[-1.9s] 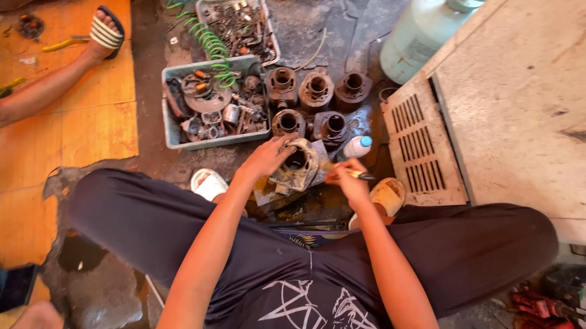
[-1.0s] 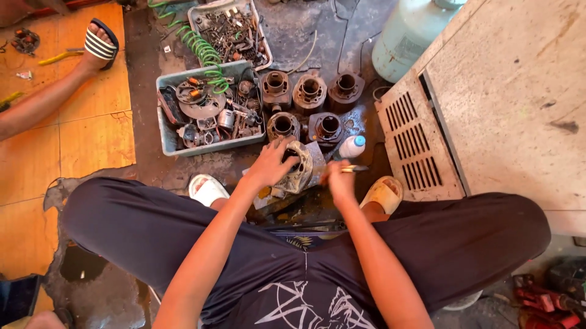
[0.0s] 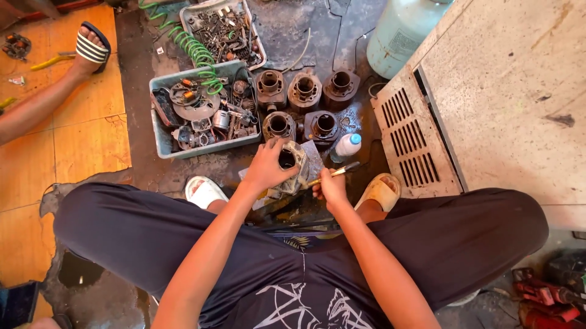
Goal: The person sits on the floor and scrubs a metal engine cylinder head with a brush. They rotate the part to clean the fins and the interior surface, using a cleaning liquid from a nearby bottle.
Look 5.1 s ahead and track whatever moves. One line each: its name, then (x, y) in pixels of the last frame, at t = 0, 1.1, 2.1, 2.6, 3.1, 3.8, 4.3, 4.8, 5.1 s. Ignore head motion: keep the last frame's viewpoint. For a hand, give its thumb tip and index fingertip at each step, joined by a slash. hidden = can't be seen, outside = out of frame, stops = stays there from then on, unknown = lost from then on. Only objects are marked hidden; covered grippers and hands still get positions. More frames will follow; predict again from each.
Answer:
greasy finned metal engine cylinder: (288, 166) (289, 167) (289, 169) (286, 169) (282, 175) (286, 175) (280, 176) stops
yellow-handled cleaning brush: (330, 175) (340, 162) (315, 151) (314, 152) (283, 131) (281, 133) (282, 172) (287, 156) (281, 159)
left hand: (298, 167)/(288, 141) (300, 164)/(280, 137) (300, 172)/(279, 139) (299, 177)/(279, 134) (270, 193)/(261, 158) (260, 183)/(261, 161) (267, 180)/(262, 156) (273, 179)/(266, 157) (275, 179)/(268, 158)
right hand: (322, 172)/(320, 177) (336, 154)/(334, 155) (309, 149)/(305, 148) (310, 152)/(310, 154) (278, 136)/(285, 139) (273, 135)/(283, 139) (281, 162)/(279, 162) (279, 155)/(286, 156) (275, 158)/(284, 162)

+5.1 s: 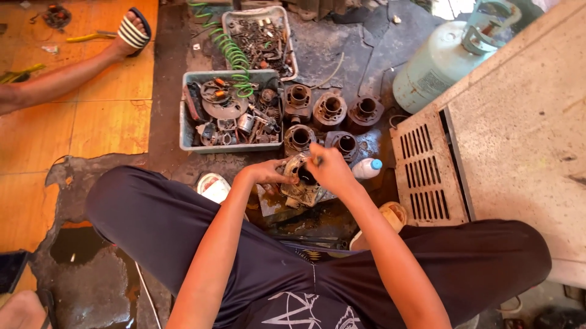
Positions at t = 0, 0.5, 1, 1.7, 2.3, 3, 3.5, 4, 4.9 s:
yellow-handled cleaning brush: (314, 161) (308, 170) (313, 165) (306, 172) (317, 160) (314, 165) (314, 163) (337, 152) (335, 166)
right hand: (307, 159)/(317, 165) (307, 166)/(312, 173) (307, 165)/(308, 170) (302, 176)/(304, 182) (312, 156)/(317, 162) (309, 163)/(313, 173) (311, 158)/(315, 169) (332, 146)/(329, 152) (327, 165)/(329, 171)

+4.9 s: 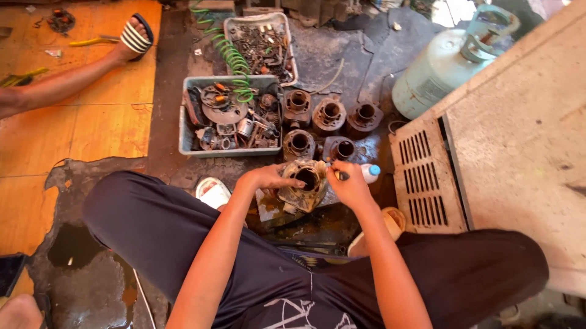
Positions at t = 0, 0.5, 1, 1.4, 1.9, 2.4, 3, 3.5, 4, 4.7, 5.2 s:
yellow-handled cleaning brush: (334, 172) (331, 210) (293, 219) (309, 223) (297, 228) (292, 234) (286, 228) (287, 224) (311, 221) (351, 193) (333, 208)
left hand: (302, 183)/(288, 164) (298, 182)/(283, 165) (303, 185)/(287, 165) (296, 181)/(286, 163) (298, 182)/(287, 164) (294, 181)/(284, 162) (303, 183)/(289, 163) (301, 178)/(288, 164) (299, 178)/(287, 164) (292, 174)/(282, 161) (294, 174)/(284, 161)
right hand: (326, 171)/(329, 177) (322, 204)/(322, 212) (288, 220)/(285, 224) (306, 220)/(302, 221) (290, 230)/(290, 230) (286, 239)/(288, 241) (279, 241)/(279, 229) (286, 241)/(284, 236) (302, 220)/(301, 223) (354, 188)/(349, 193) (328, 202)/(330, 204)

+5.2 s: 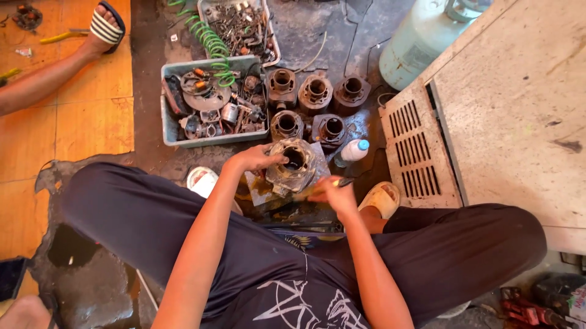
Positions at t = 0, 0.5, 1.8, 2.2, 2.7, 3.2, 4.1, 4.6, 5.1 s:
greasy finned metal engine cylinder: (292, 165) (290, 164) (293, 157) (299, 152) (286, 152) (281, 159) stops
yellow-handled cleaning brush: (323, 188) (341, 168) (318, 181) (334, 168) (317, 167) (305, 170) (277, 203) (288, 201) (290, 190)
left hand: (282, 156)/(272, 145) (283, 154)/(273, 141) (290, 145)/(286, 162) (280, 134)/(284, 153) (265, 130)/(266, 151) (276, 135)/(273, 150) (276, 132)/(269, 149) stops
right hand: (318, 183)/(320, 185) (341, 158)/(337, 160) (321, 157)/(319, 165) (333, 152)/(324, 167) (311, 152)/(304, 166) (299, 171)/(300, 181) (276, 214)/(277, 212) (287, 203)/(284, 204) (282, 196)/(284, 196)

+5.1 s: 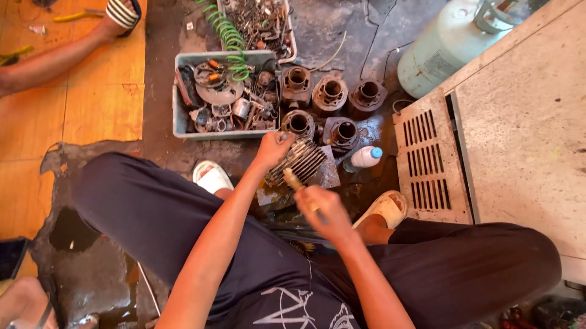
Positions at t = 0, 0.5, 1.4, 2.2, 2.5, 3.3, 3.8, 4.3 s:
yellow-handled cleaning brush: (305, 195) (331, 176) (332, 174) (326, 176) (330, 176) (304, 189) (350, 161) (356, 159)
right hand: (296, 201)/(298, 200) (323, 169)/(323, 180) (325, 168)/(325, 177) (317, 179)/(318, 186) (323, 172)/(324, 180) (300, 194)/(301, 194) (348, 152)/(347, 159) (354, 151)/(354, 158)

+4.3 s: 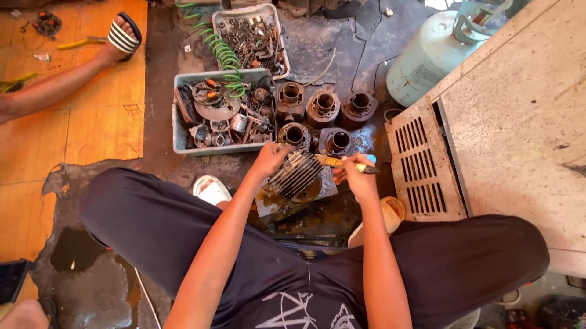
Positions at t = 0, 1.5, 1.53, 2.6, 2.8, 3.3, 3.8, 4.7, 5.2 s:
greasy finned metal engine cylinder: (294, 174) (295, 174) (296, 175) (290, 176) (290, 174) (292, 175) (290, 173) (295, 175) (313, 167)
yellow-handled cleaning brush: (346, 164) (347, 157) (347, 161) (343, 171) (342, 168) (339, 160) (343, 164) (335, 187) (347, 181)
left hand: (288, 146)/(279, 161) (290, 146)/(280, 160) (290, 147)/(280, 160) (301, 143)/(289, 156) (297, 146)/(285, 156) (298, 146)/(284, 155) (296, 144)/(285, 152) (290, 146)/(284, 161) (293, 153)/(294, 168)
right hand: (344, 157)/(344, 164) (346, 150)/(340, 153) (345, 151)/(339, 155) (338, 161)/(332, 165) (343, 156)/(338, 160) (337, 149)/(332, 154) (339, 157)/(337, 166) (331, 173)/(328, 181) (345, 162)/(339, 175)

